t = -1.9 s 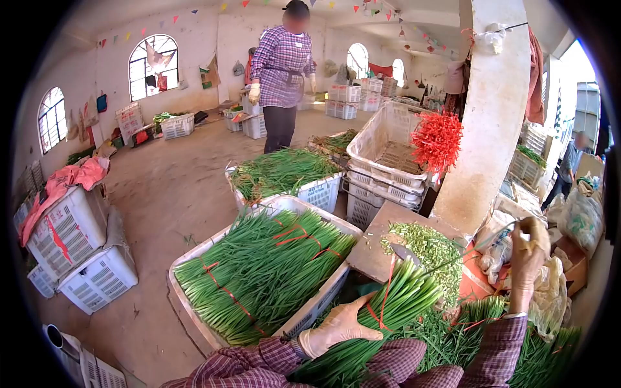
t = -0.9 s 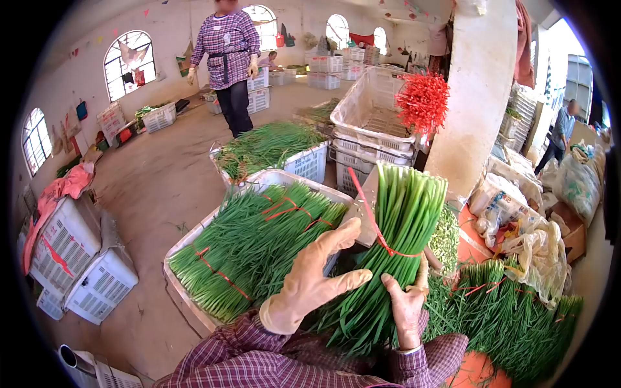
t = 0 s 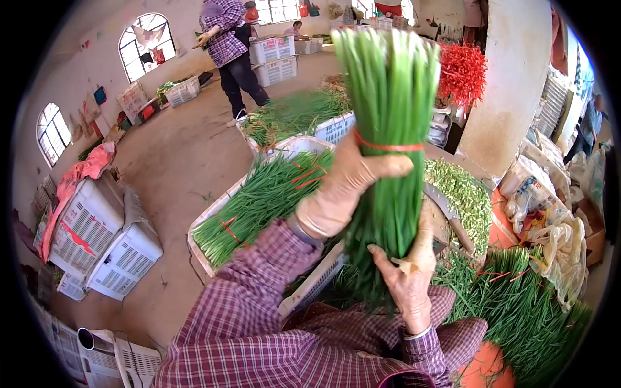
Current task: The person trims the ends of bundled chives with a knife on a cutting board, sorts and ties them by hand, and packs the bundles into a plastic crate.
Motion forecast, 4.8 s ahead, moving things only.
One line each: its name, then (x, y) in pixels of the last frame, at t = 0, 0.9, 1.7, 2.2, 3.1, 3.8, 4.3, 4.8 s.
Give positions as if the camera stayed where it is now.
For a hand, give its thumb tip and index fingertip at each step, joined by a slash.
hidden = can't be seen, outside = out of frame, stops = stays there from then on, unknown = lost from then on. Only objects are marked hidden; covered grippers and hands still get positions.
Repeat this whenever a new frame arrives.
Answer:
chive bundle with red tie: (388, 165) (282, 167) hidden hidden hidden hidden hidden hidden
chive bundle with red tie: hidden hidden outside outside (495, 377) stops
left hand: (409, 166)/(403, 125) (303, 164)/(297, 152) (359, 171)/(353, 151) (453, 262)/(465, 242) (457, 318)/(477, 308) (457, 324)/(476, 310) stops
right hand: (375, 249)/(423, 202) (474, 289)/(485, 274) outside outside outside outside outside outside

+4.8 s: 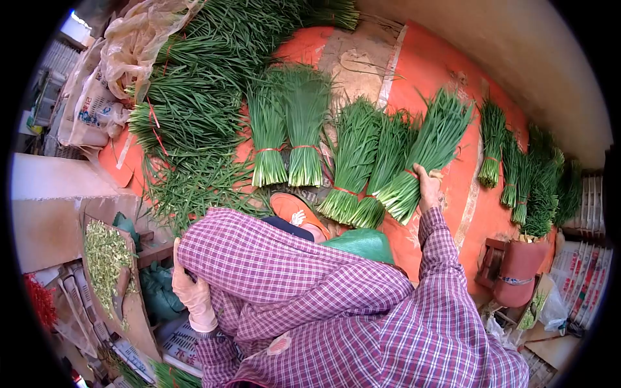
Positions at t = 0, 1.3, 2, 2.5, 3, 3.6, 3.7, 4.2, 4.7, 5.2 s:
knife with wooden handle: (121, 291) (121, 291) (121, 291) (121, 291) (121, 291) (121, 291) (119, 290) (109, 282) (97, 274) (106, 278)
chive bundle with red tie: (425, 157) (279, 127) (279, 127) (279, 127) hidden hidden hidden hidden hidden hidden
chive bundle with red tie: (387, 160) (388, 145) (314, 131) stops
chive bundle with red tie: (351, 163) (351, 163) (357, 161) (366, 157) (234, 198) (157, 357) (158, 385) (159, 353) (156, 335) (158, 342)
left hand: (201, 260)/(176, 242) (205, 260)/(177, 243) (204, 261)/(173, 243) (195, 264)/(168, 246) (237, 326)/(149, 320) outside outside (145, 347)/(115, 344) (146, 331)/(115, 325) (135, 333)/(108, 337)
right hand: (415, 165)/(417, 173) (376, 162)/(381, 169) (335, 184)/(348, 190) (400, 166)/(371, 168) (255, 203)/(237, 228) (152, 344)/(146, 328) (129, 319)/(120, 304) (125, 273)/(125, 261) (111, 277)/(124, 272) (124, 290)/(137, 288)

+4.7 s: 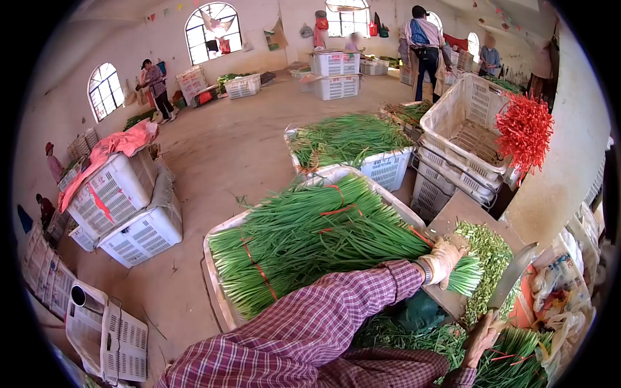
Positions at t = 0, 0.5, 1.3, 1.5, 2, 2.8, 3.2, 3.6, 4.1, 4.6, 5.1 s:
knife with wooden handle: (503, 289) (495, 301) (478, 291) (472, 299) (491, 310) (478, 300) (474, 306) (489, 265) (483, 270) stops
chive bundle with red tie: (408, 250) (404, 250) (402, 249) (402, 249) (402, 249) (414, 251) (423, 254) (439, 266) (423, 260) (418, 288) (398, 316)
left hand: (438, 292)/(460, 246) (451, 290)/(470, 246) outside/(376, 356) (175, 310)/(81, 223) (459, 304)/(474, 240) (455, 290)/(472, 260) (453, 295)/(473, 267) (450, 335)/(471, 299) (419, 299)/(421, 295) (406, 296)/(409, 276) (386, 312)/(394, 289)
right hand: (493, 313)/(483, 319) (478, 319)/(466, 324) (461, 324)/(455, 328) (461, 329)/(445, 345) (473, 339)/(462, 343) (468, 335)/(477, 330) (469, 340)/(477, 336) (489, 276)/(504, 269) (424, 288)/(442, 266) (419, 290)/(425, 288) (441, 343)/(441, 344)

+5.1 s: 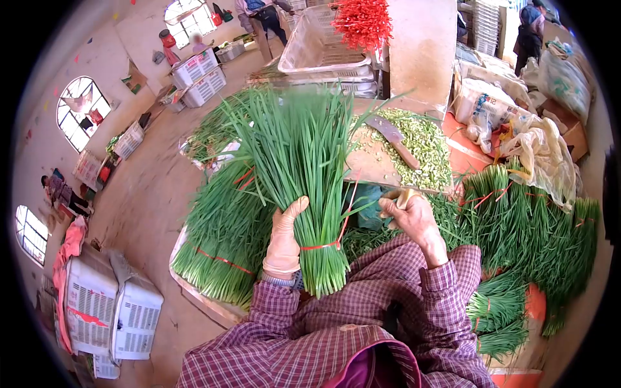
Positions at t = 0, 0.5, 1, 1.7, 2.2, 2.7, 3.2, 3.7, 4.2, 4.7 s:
chive bundle with red tie: (310, 194) (322, 203) (323, 191) (341, 191) (336, 186) (334, 181) (374, 197) (355, 187) (338, 194) (333, 196)
left hand: (303, 200)/(304, 185) (314, 207)/(315, 190) (312, 205)/(312, 186) (330, 210)/(326, 194) (323, 206)/(321, 194) (336, 193)/(324, 177) (311, 216)/(307, 186) (340, 206)/(339, 186) (317, 210)/(320, 191) (317, 213)/(316, 193)
right hand: (380, 200)/(385, 204) (356, 185)/(367, 202) (387, 166)/(384, 170) (353, 180)/(363, 167) (373, 186)/(380, 181) (352, 237)/(378, 207) (363, 229)/(365, 212) (353, 208)/(361, 193) (460, 174)/(454, 172) (400, 162)/(405, 154)

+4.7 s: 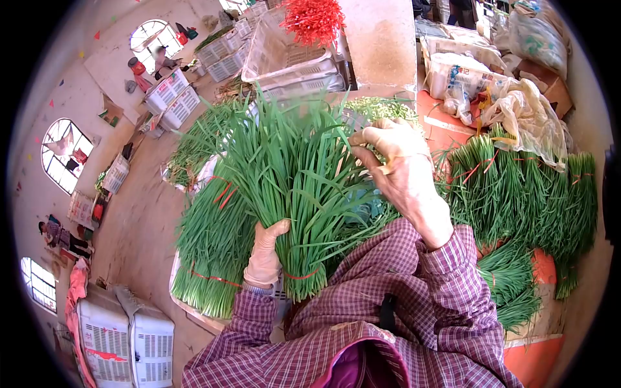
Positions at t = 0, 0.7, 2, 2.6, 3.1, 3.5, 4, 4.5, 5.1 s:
chive bundle with red tie: (296, 204) (294, 202) (301, 213) (307, 212) (307, 210) (299, 200) (323, 236) (316, 177) (330, 202)
left hand: (284, 223)/(285, 202) (278, 224)/(281, 205) (294, 224)/(291, 207) (304, 228)/(300, 210) (292, 217)/(290, 205) (267, 180)/(281, 172) (275, 200)/(309, 191) (324, 256)/(257, 162) (333, 245)/(295, 199)
right hand: (356, 157)/(359, 148) (384, 116)/(384, 116) (336, 203)/(333, 193) (329, 136)/(328, 126) (366, 89)/(368, 86) (391, 187)/(398, 146) (342, 231)/(316, 200) (320, 182)/(327, 152) (364, 181)/(369, 166)

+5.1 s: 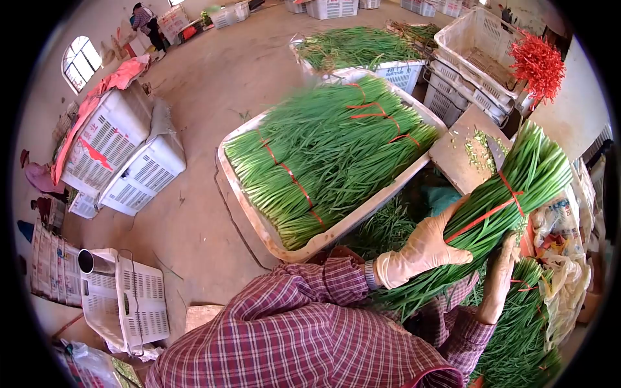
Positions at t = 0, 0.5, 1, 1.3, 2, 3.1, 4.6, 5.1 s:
chive bundle with red tie: (480, 221) (493, 235) (506, 266) (498, 268) (499, 272) (496, 271) (492, 291) (489, 285)
left hand: (470, 260)/(470, 195) (462, 261)/(484, 202) (384, 193)/(387, 182) (368, 152)/(376, 153) (364, 155)/(359, 154) (414, 251)/(415, 246) (311, 121)/(293, 104) (349, 160)/(328, 132)
right hand: (511, 233)/(508, 220) (515, 247)/(507, 227) (541, 273)/(537, 260) (536, 275)/(532, 266) (536, 281)/(532, 271) (541, 282)/(536, 271) (536, 295)/(532, 281) (532, 281)/(527, 268)

